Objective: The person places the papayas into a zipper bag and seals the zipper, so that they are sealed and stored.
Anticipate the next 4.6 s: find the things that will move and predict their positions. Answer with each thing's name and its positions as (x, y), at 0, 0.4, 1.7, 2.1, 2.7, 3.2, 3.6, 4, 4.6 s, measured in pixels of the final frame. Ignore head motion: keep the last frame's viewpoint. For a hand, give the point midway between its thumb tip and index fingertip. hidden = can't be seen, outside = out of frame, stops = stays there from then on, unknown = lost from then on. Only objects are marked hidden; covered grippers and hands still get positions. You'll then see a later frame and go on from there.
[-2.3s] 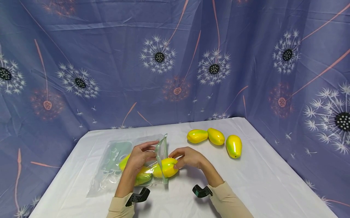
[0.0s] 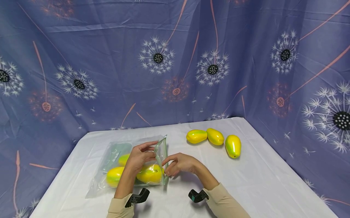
yellow papaya: (233, 147) (233, 147) (233, 147) (233, 147) (233, 147) (233, 146) (234, 146) (234, 146) (226, 136)
right hand: (164, 172) (166, 172) (216, 136) (229, 134) (238, 141) (237, 144) (237, 144) (239, 144) (229, 134)

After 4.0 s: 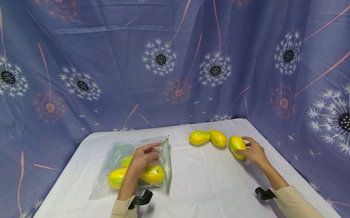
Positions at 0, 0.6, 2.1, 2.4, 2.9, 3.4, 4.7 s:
yellow papaya: (238, 147) (229, 137) (174, 156) (173, 156) (171, 159) stops
right hand: (242, 145) (232, 136) (173, 155) (172, 156) (169, 159) (171, 160) (176, 163)

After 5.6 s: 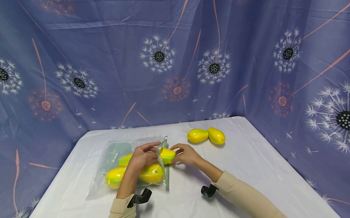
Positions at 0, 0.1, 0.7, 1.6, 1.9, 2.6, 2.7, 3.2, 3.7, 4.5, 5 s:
yellow papaya: (165, 156) (164, 156) (161, 156) (157, 155) stops
right hand: (170, 157) (170, 157) (166, 156) (163, 158) (167, 156) (195, 137) (199, 135) (215, 129) (220, 130) (220, 134) (219, 135)

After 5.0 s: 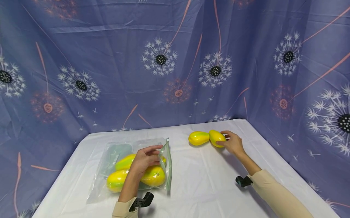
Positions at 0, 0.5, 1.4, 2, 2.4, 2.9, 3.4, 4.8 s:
yellow papaya: (158, 159) (158, 159) (158, 159) (158, 159) (158, 159) (158, 159) hidden (147, 152)
yellow papaya: (218, 139) (219, 136) (209, 131) (196, 140) (184, 157) (178, 164) (175, 164) (168, 161)
right hand: (220, 137) (222, 136) (213, 132) (200, 141) (187, 157) (182, 164) (178, 163) (170, 161)

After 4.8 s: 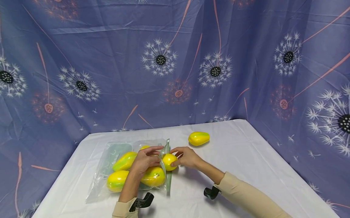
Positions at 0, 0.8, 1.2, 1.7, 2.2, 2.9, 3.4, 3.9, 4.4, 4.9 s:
yellow papaya: (147, 152) (145, 152) (144, 151) (142, 152) (140, 153) (138, 154) stops
right hand: (170, 161) (171, 160) (171, 161) (170, 161) (169, 160) (166, 161) (166, 162) (175, 151) (190, 137) (199, 131)

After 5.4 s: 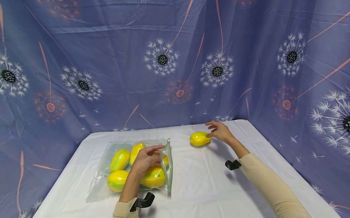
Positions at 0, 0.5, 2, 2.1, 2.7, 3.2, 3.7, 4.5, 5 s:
yellow papaya: (200, 139) (200, 139) (200, 138) (200, 138) (200, 138) (199, 139) (195, 138) (185, 150) (183, 156)
right hand: (206, 131) (207, 133) (206, 138) (205, 138) (205, 138) (205, 139) (201, 139) (190, 150) (187, 155)

